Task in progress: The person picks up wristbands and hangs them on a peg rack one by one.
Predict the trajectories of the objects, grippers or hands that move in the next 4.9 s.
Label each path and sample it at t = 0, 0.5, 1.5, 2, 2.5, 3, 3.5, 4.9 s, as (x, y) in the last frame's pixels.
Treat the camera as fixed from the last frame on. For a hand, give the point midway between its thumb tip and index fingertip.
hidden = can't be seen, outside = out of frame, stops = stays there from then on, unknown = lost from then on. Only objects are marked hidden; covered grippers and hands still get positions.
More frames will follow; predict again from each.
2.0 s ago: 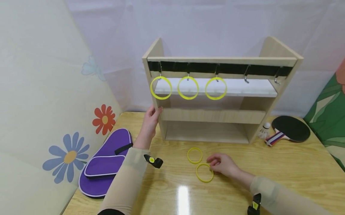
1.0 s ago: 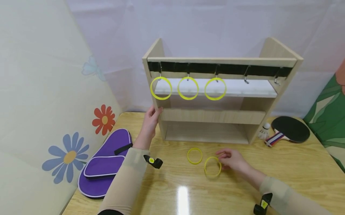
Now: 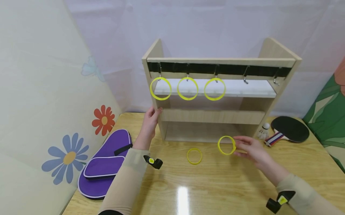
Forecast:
yellow wristband: (227, 145) (236, 136) (246, 118) (247, 102) (248, 90) (245, 90) stops
right hand: (221, 140) (232, 133) (243, 117) (243, 103) (243, 91) (240, 93) (236, 99) (199, 138)

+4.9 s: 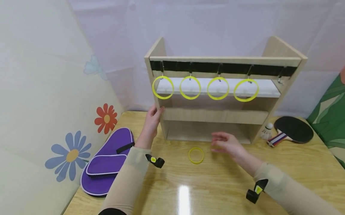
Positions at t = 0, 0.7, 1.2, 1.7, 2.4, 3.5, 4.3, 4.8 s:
yellow wristband: (196, 155) (196, 155) (196, 155) (196, 155) (199, 159) (228, 142) (253, 125) (265, 112)
right hand: (201, 138) (194, 148) (192, 149) (190, 151) (194, 152) (223, 135) (250, 121) (262, 112)

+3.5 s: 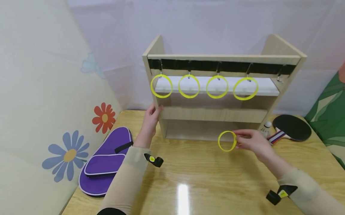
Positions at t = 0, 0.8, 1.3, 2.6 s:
yellow wristband: (227, 141) (252, 123) (264, 110) (277, 90)
right hand: (222, 134) (249, 120) (261, 111) (271, 96)

